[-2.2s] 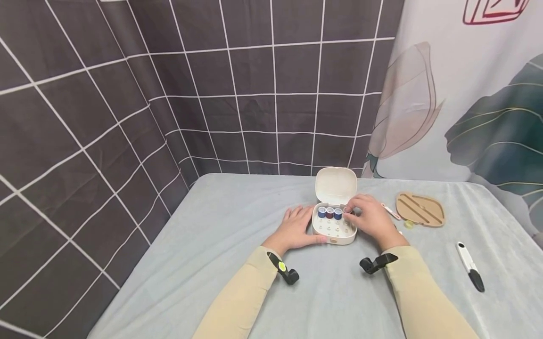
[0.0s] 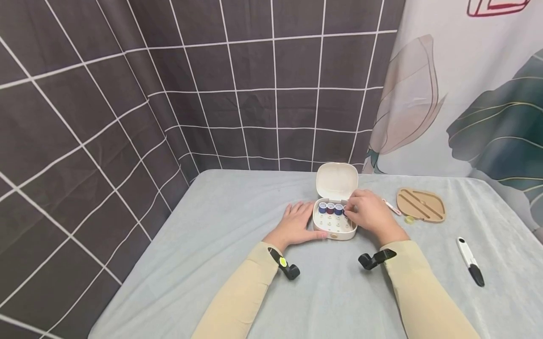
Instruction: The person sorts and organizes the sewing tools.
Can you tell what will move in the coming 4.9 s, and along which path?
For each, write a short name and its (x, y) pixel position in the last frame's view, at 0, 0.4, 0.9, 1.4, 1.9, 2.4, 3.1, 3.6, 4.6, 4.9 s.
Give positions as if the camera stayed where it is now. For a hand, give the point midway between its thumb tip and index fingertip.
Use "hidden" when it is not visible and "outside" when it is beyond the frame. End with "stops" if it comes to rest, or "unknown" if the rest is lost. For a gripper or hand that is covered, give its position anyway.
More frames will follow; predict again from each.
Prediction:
wooden grooved tray: (422, 205) (422, 205) (422, 205) (413, 202) (415, 202) (414, 203) (415, 197) (398, 192) (366, 194) (357, 196)
right hand: (352, 214) (352, 212) (382, 189) (418, 191) (425, 198) (423, 200) (423, 195) (402, 189) (371, 190) (361, 193)

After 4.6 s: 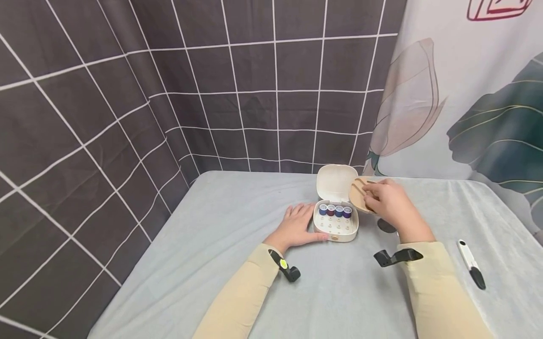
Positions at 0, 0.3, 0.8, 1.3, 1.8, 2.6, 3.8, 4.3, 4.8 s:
wooden grooved tray: (367, 196) (357, 198) (340, 207) (335, 215) stops
right hand: (372, 192) (362, 195) (343, 204) (335, 211) (333, 216) (332, 217) (455, 216) (477, 249) (470, 242)

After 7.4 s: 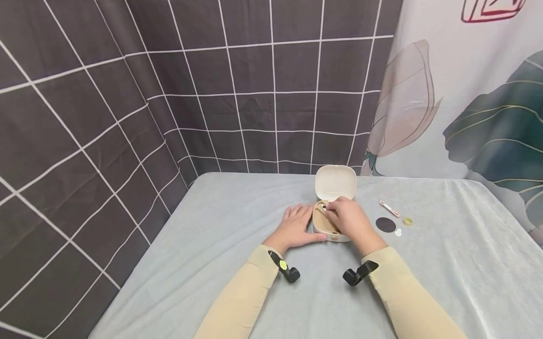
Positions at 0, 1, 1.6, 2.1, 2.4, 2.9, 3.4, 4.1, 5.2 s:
slim white and pink sewing tool: (389, 209) (389, 209) (389, 209) (385, 204) (383, 205) (383, 205) (369, 199) (346, 202) (337, 205)
right hand: (331, 213) (348, 196) (392, 194) (393, 206) (391, 209) (390, 207) (375, 202) (350, 205) (342, 211)

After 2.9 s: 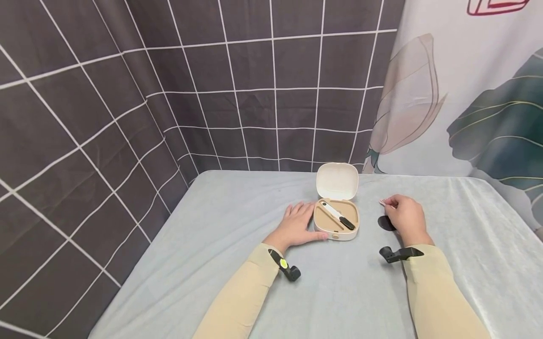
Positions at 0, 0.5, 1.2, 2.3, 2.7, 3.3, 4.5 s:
slim white and pink sewing tool: (385, 203) (372, 198) (348, 200) (338, 204) (338, 205) stops
right hand: (393, 206) (377, 200) (352, 203) (343, 209) (343, 209) (372, 194) (414, 219)

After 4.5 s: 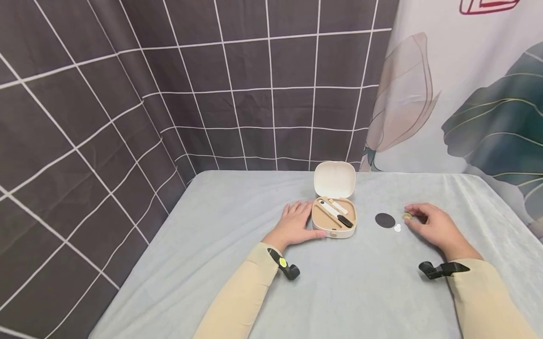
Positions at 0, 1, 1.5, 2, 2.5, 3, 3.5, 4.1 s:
gold thimble ring: (407, 217) (406, 206) (377, 197) (356, 207) (351, 213) stops
right hand: (411, 215) (408, 208) (381, 199) (361, 210) (357, 217) (356, 216) (356, 217) (371, 203)

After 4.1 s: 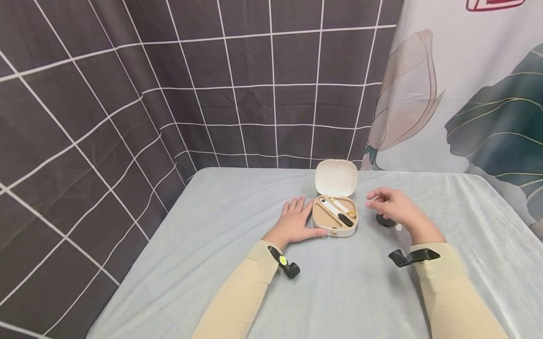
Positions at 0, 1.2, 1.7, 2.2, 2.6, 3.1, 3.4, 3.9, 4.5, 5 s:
small white needle threader: (399, 227) (397, 226) (398, 227) (400, 213) (386, 201) (366, 198) (357, 199) (351, 202) (349, 206) (350, 208)
right hand: (372, 202) (410, 231) (412, 230) (409, 214) (394, 201) (373, 201) (365, 200) (356, 206) (354, 207) (360, 202)

